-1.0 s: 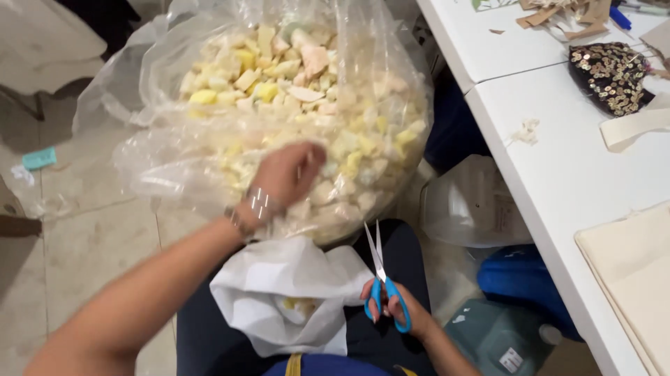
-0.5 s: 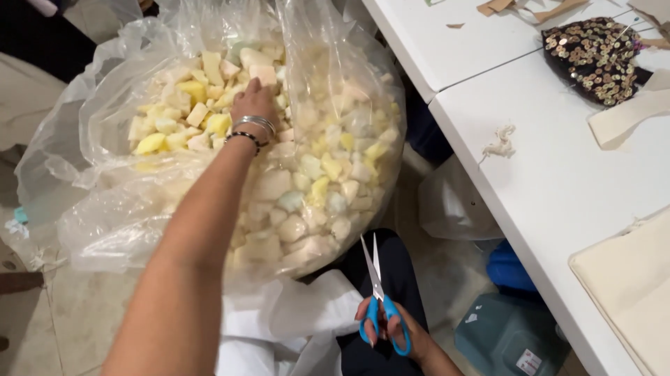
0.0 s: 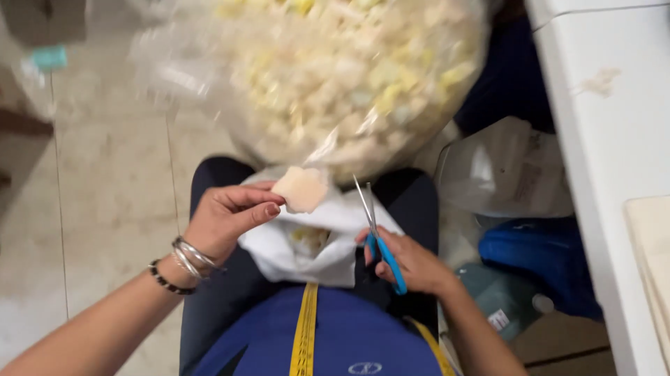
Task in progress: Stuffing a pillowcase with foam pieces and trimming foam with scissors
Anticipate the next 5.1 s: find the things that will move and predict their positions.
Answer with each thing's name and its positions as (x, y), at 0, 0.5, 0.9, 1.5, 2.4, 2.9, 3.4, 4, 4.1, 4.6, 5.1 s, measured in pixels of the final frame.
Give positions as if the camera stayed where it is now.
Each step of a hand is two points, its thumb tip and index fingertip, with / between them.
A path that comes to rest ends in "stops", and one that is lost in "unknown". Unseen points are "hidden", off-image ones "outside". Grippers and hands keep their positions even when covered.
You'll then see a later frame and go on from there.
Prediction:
blue-handled scissors: (376, 238) (320, 273) (326, 273) (330, 272) (332, 274) (319, 276) (333, 270) (324, 279) (327, 277) (335, 273) (328, 273)
pale pink foam piece: (301, 189) (264, 264) (271, 266) (280, 271) (274, 260) (275, 266) (278, 264) (278, 266) (282, 264) (271, 255) (276, 258)
left hand: (281, 208)/(281, 195) (275, 261)/(261, 252) (287, 261)/(283, 252) (293, 268)/(291, 256) (285, 261)/(282, 245) (292, 271)/(290, 252) (292, 269)/(285, 248) (289, 269)/(274, 250) (291, 269)/(273, 248) (284, 258)/(286, 243) (289, 260)/(292, 254)
right hand: (372, 267)/(359, 240) (316, 316)/(330, 263) (326, 301)/(341, 273) (324, 295)/(340, 278) (326, 295)/(341, 284) (313, 311)/(333, 271) (328, 292)/(347, 275) (319, 307)/(336, 283) (324, 304)/(338, 282) (326, 306)/(341, 270) (324, 297)/(339, 273)

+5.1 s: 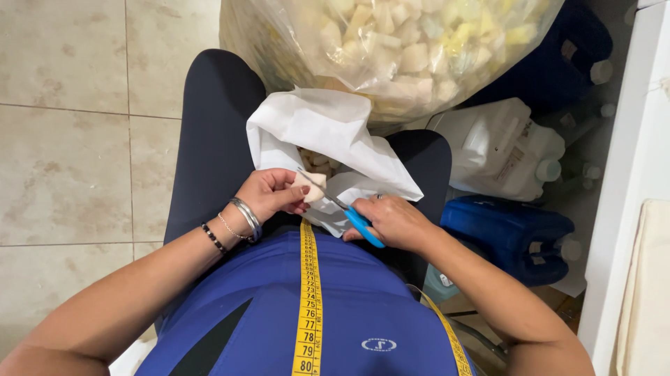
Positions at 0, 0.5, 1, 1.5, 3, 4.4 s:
blue-handled scissors: (349, 212) (358, 215) (353, 211) (360, 216) (348, 213) (407, 195)
pale pink foam piece: (309, 186) (310, 193) (309, 197) (312, 183) (313, 190) (305, 170)
left hand: (307, 191)/(307, 185) (311, 200)/(310, 182) (311, 200)/(304, 171) (303, 191)/(299, 179) (311, 201)/(291, 172) (315, 185)/(312, 168)
right hand: (344, 236)/(357, 214) (358, 249)/(370, 219) (352, 236)/(365, 217) (357, 253)/(367, 224) (345, 241)/(357, 220) (422, 221)/(387, 208)

